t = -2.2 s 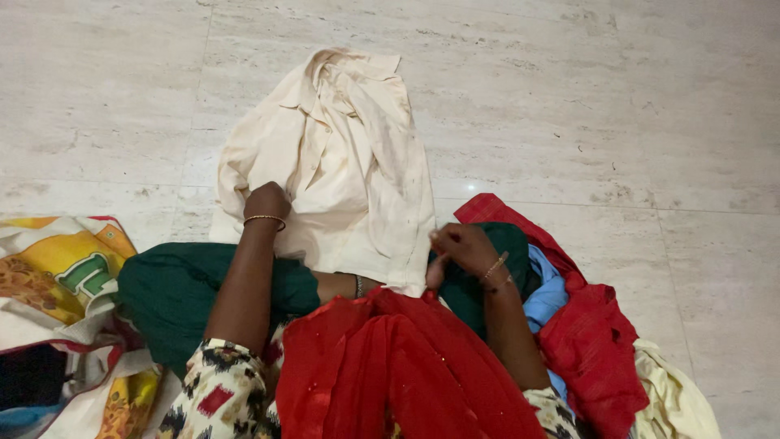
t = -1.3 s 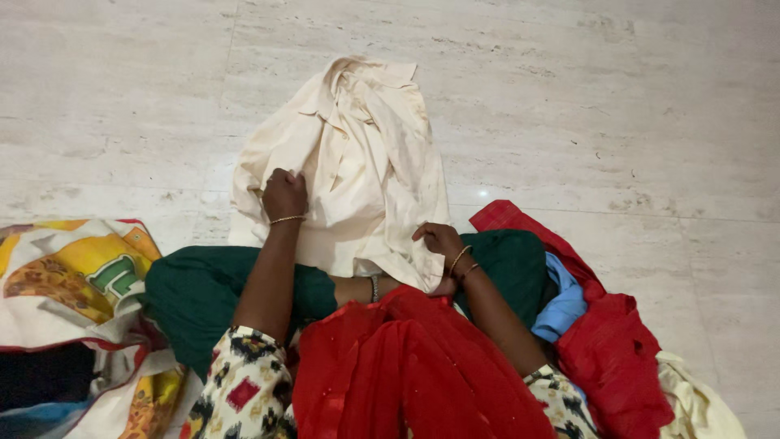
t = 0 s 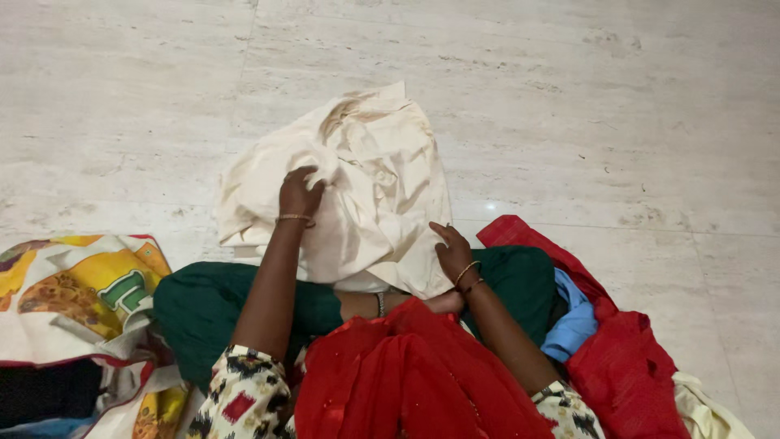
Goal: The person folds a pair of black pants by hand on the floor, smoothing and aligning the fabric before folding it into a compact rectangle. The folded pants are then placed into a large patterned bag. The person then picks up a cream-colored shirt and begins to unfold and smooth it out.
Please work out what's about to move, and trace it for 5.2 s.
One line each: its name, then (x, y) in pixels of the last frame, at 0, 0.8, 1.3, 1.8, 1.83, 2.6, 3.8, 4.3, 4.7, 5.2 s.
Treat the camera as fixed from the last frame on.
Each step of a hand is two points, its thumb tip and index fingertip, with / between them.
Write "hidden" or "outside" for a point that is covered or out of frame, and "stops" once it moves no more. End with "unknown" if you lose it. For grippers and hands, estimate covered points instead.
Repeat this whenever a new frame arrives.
cream-colored shirt: (346, 193) (339, 187) (344, 180) (338, 180) stops
left hand: (325, 180)/(315, 165) (274, 149)/(259, 159) (389, 259)/(380, 253) (376, 274)/(395, 250) (376, 273)/(394, 249) (333, 213)/(343, 208) (370, 263)/(374, 256) (373, 261)/(378, 248) (376, 261)/(374, 260) (364, 249)/(358, 220)
right hand: (439, 244)/(431, 223) (438, 230)/(445, 206) (413, 250)/(424, 225) (393, 261)/(393, 252) (393, 259)/(393, 251) (407, 250)/(413, 228) (387, 258)/(397, 260) (391, 261)/(388, 245) (394, 259)/(401, 228) (402, 249)/(400, 231)

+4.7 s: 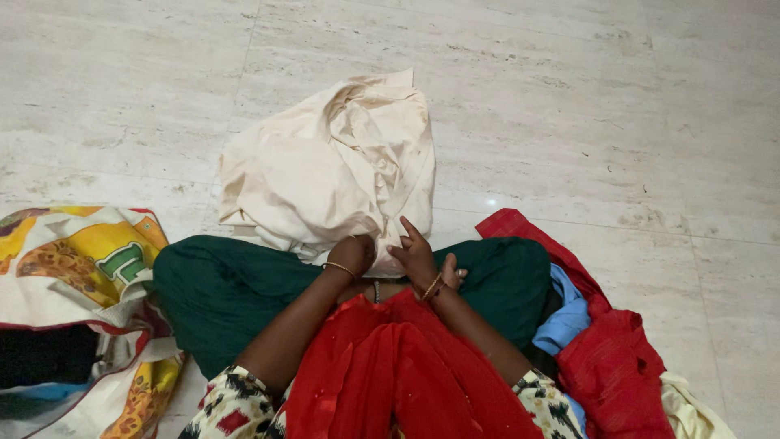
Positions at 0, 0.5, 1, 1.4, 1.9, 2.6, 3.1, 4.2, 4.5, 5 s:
left hand: (371, 249)/(370, 248) (359, 237)/(355, 207) (362, 240)/(361, 238) (369, 236)/(364, 239) (380, 245)/(379, 248) (382, 243)/(382, 247) (378, 238)/(381, 241) (383, 243)/(383, 245) stops
right hand: (389, 248)/(398, 217) (397, 239)/(397, 220) (391, 244)/(395, 246) (394, 246)/(403, 253) (390, 250)/(394, 251) (391, 244)/(392, 241) stops

